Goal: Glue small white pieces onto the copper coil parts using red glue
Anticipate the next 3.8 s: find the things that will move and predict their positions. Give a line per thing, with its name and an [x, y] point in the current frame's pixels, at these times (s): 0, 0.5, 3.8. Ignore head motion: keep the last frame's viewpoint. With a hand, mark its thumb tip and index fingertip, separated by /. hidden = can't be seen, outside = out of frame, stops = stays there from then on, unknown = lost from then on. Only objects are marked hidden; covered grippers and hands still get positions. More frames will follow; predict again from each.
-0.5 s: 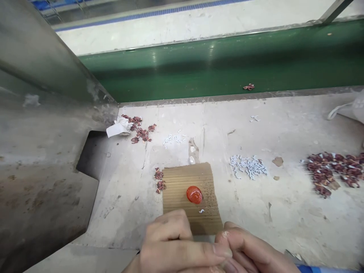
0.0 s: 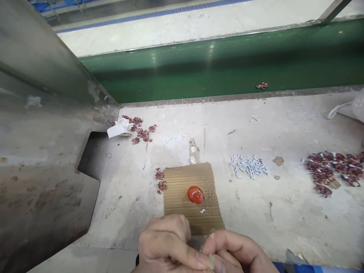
copper coil part: hidden [161, 219] [208, 87]
left hand: outside [161, 231]/[173, 208] [150, 178]/[165, 177]

